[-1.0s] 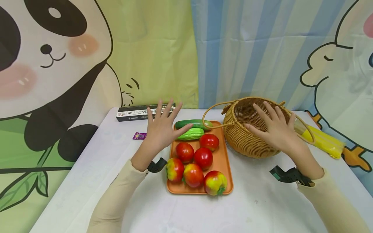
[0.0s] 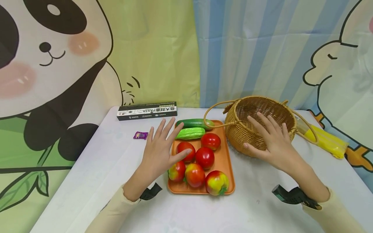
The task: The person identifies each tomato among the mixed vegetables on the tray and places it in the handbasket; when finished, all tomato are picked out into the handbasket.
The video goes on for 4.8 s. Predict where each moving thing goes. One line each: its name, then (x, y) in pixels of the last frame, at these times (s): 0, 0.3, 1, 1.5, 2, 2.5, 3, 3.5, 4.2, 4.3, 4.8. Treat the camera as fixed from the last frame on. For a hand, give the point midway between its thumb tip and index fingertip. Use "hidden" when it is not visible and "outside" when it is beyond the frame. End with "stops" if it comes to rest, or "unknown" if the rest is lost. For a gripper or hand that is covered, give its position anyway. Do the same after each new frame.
yellow-red tomato with green stem: (217, 183) (217, 183) (217, 183) (217, 183) (217, 183) (217, 184) (217, 184) (218, 183) (220, 181) (220, 180) (223, 176)
left hand: (185, 137) (182, 145) (174, 156) (169, 165) (169, 170) (170, 172) unknown
right hand: (246, 131) (242, 139) (235, 161) (223, 168) (214, 180) (210, 187) (208, 186) (210, 185) (213, 180) (214, 180) (216, 177)

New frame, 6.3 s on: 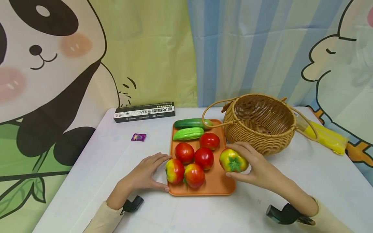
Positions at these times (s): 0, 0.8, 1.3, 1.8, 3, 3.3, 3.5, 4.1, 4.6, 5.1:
yellow-red tomato with green stem: (234, 161) (249, 144) (258, 135) (265, 125) (261, 119) (260, 120) (250, 126) hidden hidden hidden
right hand: (227, 161) (242, 145) (253, 136) (260, 125) (257, 116) (255, 117) (254, 116) (255, 117) (255, 119) (256, 120)

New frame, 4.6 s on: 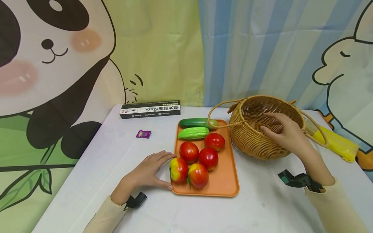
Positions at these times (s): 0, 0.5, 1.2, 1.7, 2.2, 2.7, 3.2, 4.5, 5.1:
mostly red tomato: (208, 159) (208, 159) (208, 159) (208, 159) (208, 159) (208, 159) (208, 159) (212, 160) (217, 163)
right hand: (263, 121) (263, 122) (260, 124) (252, 131) (241, 140) (231, 147) (220, 154) (207, 163) (210, 167)

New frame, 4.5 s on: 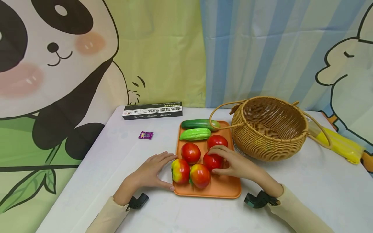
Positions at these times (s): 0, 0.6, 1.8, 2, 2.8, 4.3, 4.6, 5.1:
mostly red tomato: (213, 161) (218, 164) (222, 164) (223, 164) (226, 159) (247, 135) (252, 132) (262, 126)
right hand: (209, 165) (212, 168) (214, 167) (215, 167) (220, 161) (243, 138) (248, 135) (258, 129)

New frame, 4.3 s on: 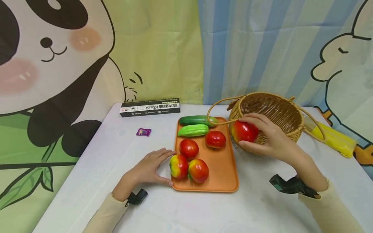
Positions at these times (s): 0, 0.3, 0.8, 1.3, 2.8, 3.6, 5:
mostly red tomato: (245, 131) (249, 128) (259, 122) (267, 116) (256, 115) (272, 125) (272, 125)
right hand: (241, 134) (245, 130) (255, 125) (263, 118) (252, 115) (251, 116) (251, 124)

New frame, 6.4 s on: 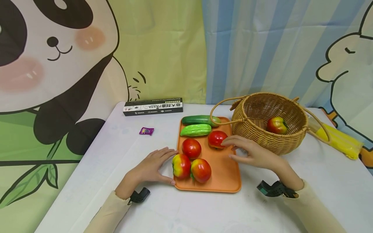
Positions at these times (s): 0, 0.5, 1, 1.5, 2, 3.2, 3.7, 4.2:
orange-red tomato with green stem: (200, 170) (200, 170) (200, 170) (200, 172) (203, 173) (214, 171) (217, 166) (221, 158)
right hand: (225, 153) (216, 162) (206, 167) (200, 173) (201, 174) (212, 173) (216, 168) (221, 161)

